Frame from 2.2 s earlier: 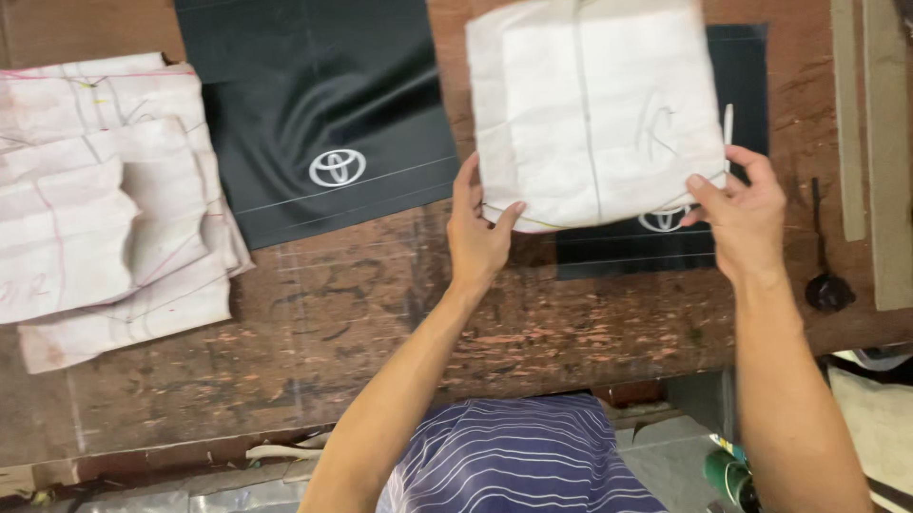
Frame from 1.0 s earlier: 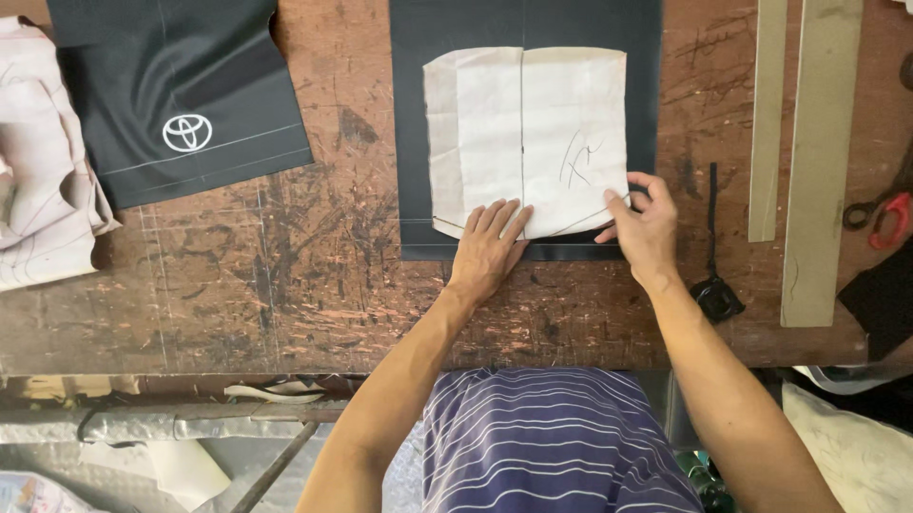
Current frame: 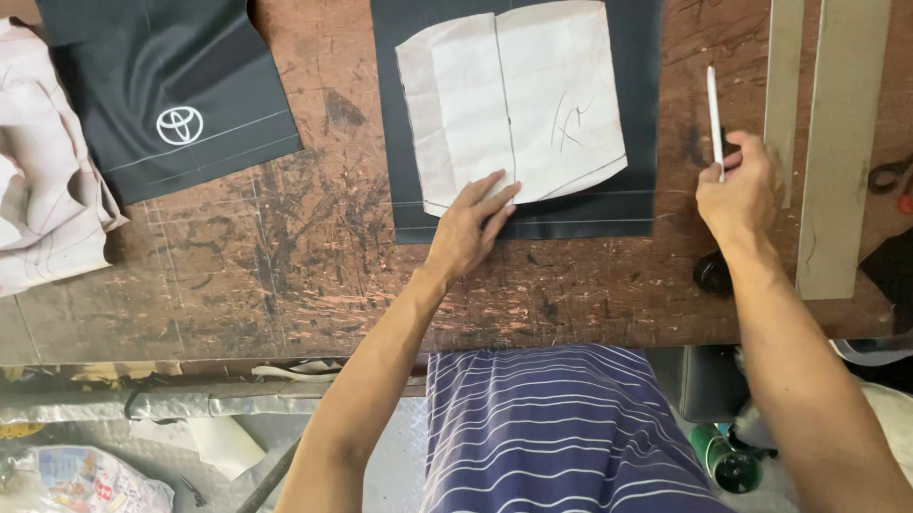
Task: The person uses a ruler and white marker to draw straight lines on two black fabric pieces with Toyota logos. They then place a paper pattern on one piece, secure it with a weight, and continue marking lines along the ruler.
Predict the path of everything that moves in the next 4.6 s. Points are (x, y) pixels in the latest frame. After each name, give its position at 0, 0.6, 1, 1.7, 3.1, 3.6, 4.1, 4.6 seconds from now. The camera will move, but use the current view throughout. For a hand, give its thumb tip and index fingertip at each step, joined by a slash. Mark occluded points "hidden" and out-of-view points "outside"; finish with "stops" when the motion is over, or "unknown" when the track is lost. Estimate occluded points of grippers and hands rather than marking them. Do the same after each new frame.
white paper pattern: (511, 108) (512, 117) (516, 119) (512, 120) (510, 117) (507, 124) (507, 209) (515, 232)
white marker pencil: (715, 123) (688, 139) stops
left hand: (511, 209)/(519, 183) (512, 214)/(514, 199) (498, 228)/(509, 203) (488, 229)/(506, 208) (521, 198)/(511, 158) (519, 200)/(508, 157) (505, 272)/(505, 257) (493, 321)/(496, 317)
right hand: (716, 169)/(730, 142) (560, 223)/(558, 197) (552, 220)/(542, 209) (552, 225)/(539, 214) (545, 226)/(540, 214) (548, 44)/(552, 19) (547, 236)/(542, 222) (567, 233)/(561, 228)

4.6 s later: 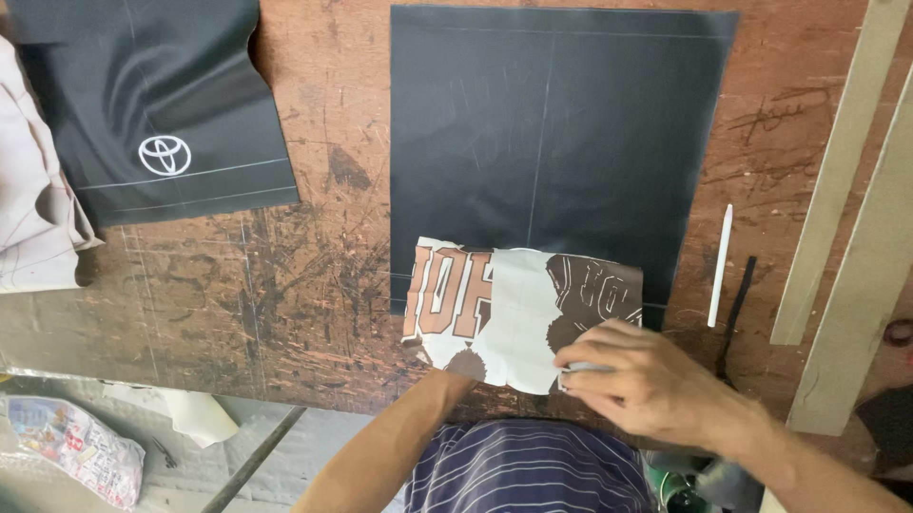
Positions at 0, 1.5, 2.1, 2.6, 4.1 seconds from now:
white paper pattern: (519, 306) (538, 222) stops
left hand: (481, 365)/(485, 358) (538, 306)/(538, 226) (535, 305)/(545, 220) stops
right hand: (575, 396)/(570, 389) (582, 140)/(543, 119) outside unknown

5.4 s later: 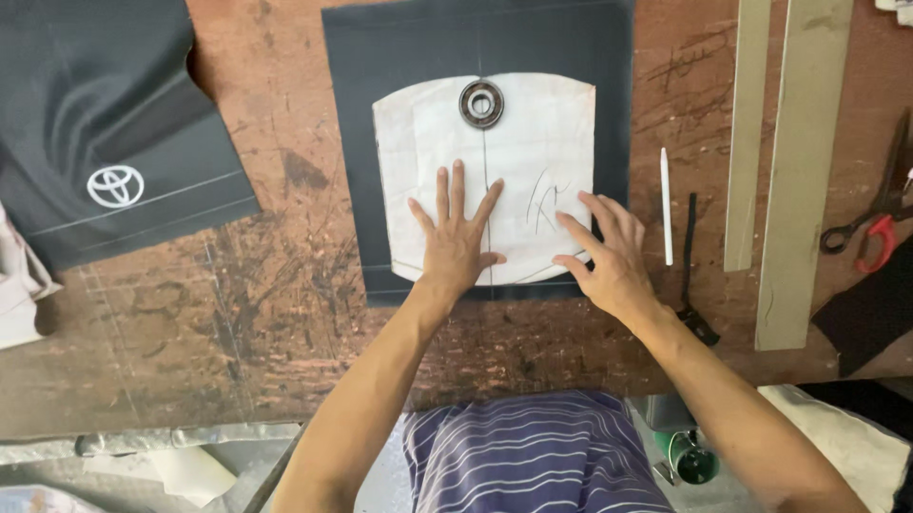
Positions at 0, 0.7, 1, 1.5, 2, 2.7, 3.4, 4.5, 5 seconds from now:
left hand: (505, 265)/(502, 182) (456, 280)/(450, 238) (449, 282)/(449, 237) (480, 289)/(489, 238) (488, 279)/(493, 232) (492, 241)/(483, 236) (492, 256)/(486, 247) (481, 266)/(487, 254) (472, 270)/(491, 253)
right hand: (553, 262)/(556, 216) (561, 261)/(566, 228) (559, 263)/(564, 229) (560, 264)/(565, 229) (558, 269)/(570, 224) (576, 242)/(572, 223) (574, 241)/(569, 220) (571, 248)/(567, 225) (569, 250)/(567, 224)

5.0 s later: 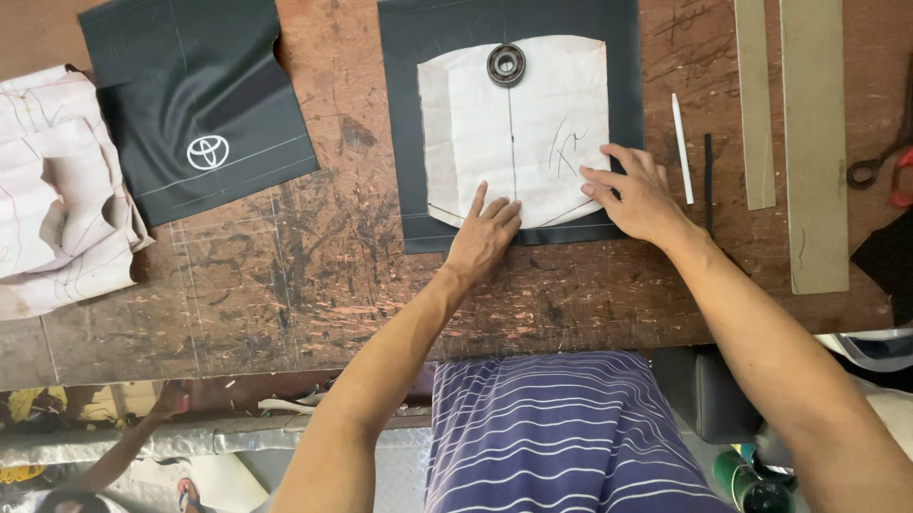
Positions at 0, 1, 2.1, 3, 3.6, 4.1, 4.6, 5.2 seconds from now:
white paper pattern: (514, 133) (512, 133) (515, 129) (511, 136) (507, 108) (514, 107) stops
white marker pencil: (682, 148) (682, 148) (682, 148) (682, 148) (682, 148) (682, 148) (687, 149) (694, 163)
left hand: (499, 230)/(516, 215) (501, 230)/(511, 217) (506, 243)/(510, 210) (436, 184)/(420, 181) (426, 153)/(420, 159) (505, 246)/(502, 225) (524, 265)/(527, 236) (433, 195)/(407, 180)
right hand: (585, 192)/(581, 175) (585, 196)/(581, 177) (589, 190)/(581, 168) (536, 56)/(540, 53) (561, 38)/(570, 3) (685, 186)/(688, 168) (673, 166)/(687, 141) (668, 171)/(695, 136)

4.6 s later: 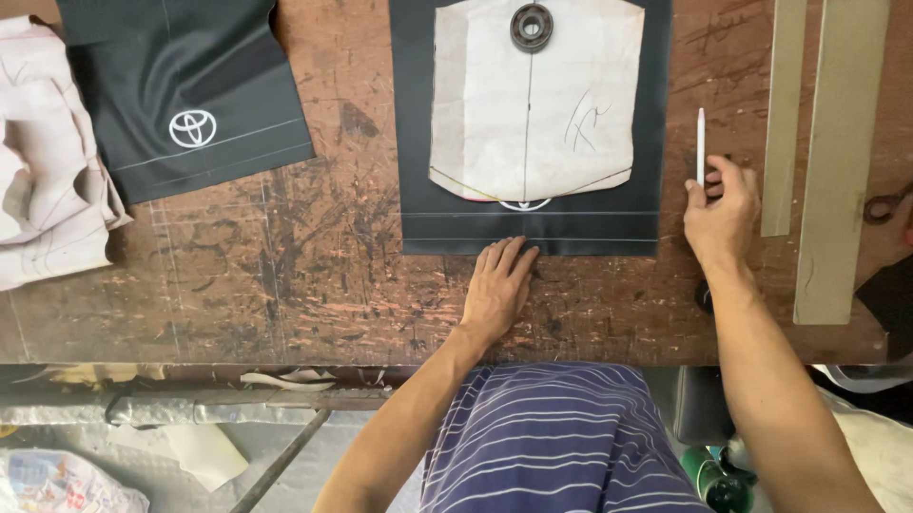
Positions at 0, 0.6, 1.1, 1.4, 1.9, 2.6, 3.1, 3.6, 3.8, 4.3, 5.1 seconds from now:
white marker pencil: (700, 160) (705, 174) (651, 196) (639, 203) (632, 184) (631, 184) (631, 183) (630, 182) (629, 182) (629, 183) (640, 183)
left hand: (527, 278)/(533, 248) (435, 194)/(408, 175) (438, 183)/(427, 179) (439, 187)/(428, 182) (438, 189)/(431, 182) (438, 189)/(430, 182) (438, 189)/(430, 182) (439, 189)/(429, 181) (438, 189)/(428, 182) (438, 188)/(427, 181) (495, 202)/(504, 186)
right hand: (691, 185)/(709, 161) (684, 188)/(717, 154) (631, 186)/(633, 171) (607, 186)/(612, 197) (604, 184)/(608, 196) (602, 186)/(607, 197) (602, 186)/(606, 197) (601, 185)/(604, 195) (601, 184)/(604, 195) (601, 185)/(604, 196) (618, 171)/(618, 183)

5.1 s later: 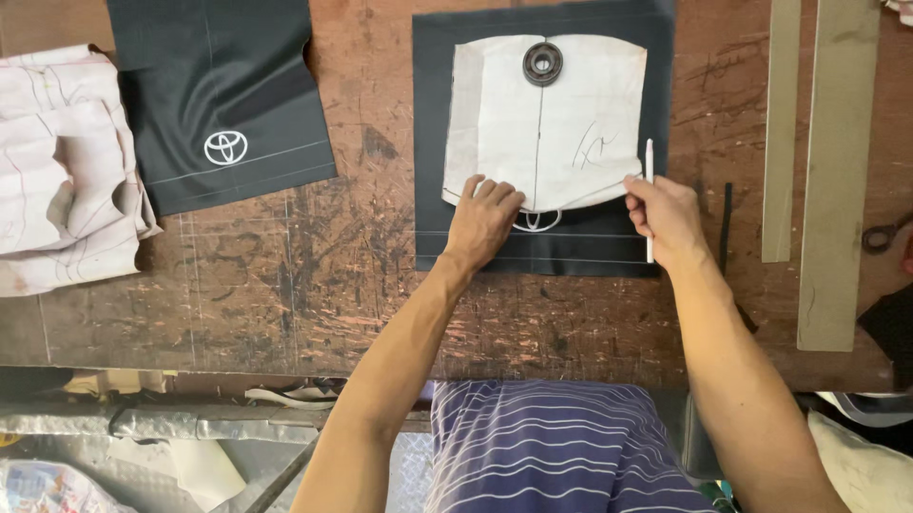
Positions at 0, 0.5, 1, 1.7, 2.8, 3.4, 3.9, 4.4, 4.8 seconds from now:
white paper pattern: (542, 125) (536, 148) (537, 143) (536, 143) (538, 137) stops
white marker pencil: (649, 200) (640, 203) (646, 197) (640, 217) (690, 227) (644, 229) (646, 224) (645, 167) (657, 127)
narrow tan ruler: (780, 120) (780, 120) (780, 120) (780, 120) (573, 178) (533, 240) (545, 247) stops
left hand: (509, 211)/(518, 196) (519, 239)/(524, 216) (515, 224)/(526, 198) (504, 244)/(513, 233) (518, 284)/(514, 252) (443, 245)/(432, 211) (461, 234)/(438, 201) (445, 193)/(429, 164) (456, 127)/(445, 121)
right hand: (627, 182)/(627, 194) (617, 211)/(621, 220) (623, 207)/(626, 216) (622, 218)/(633, 224) (674, 255)/(688, 219) (638, 233)/(634, 218) (627, 229)/(638, 210) (633, 184)/(636, 190) (633, 135)/(638, 138)

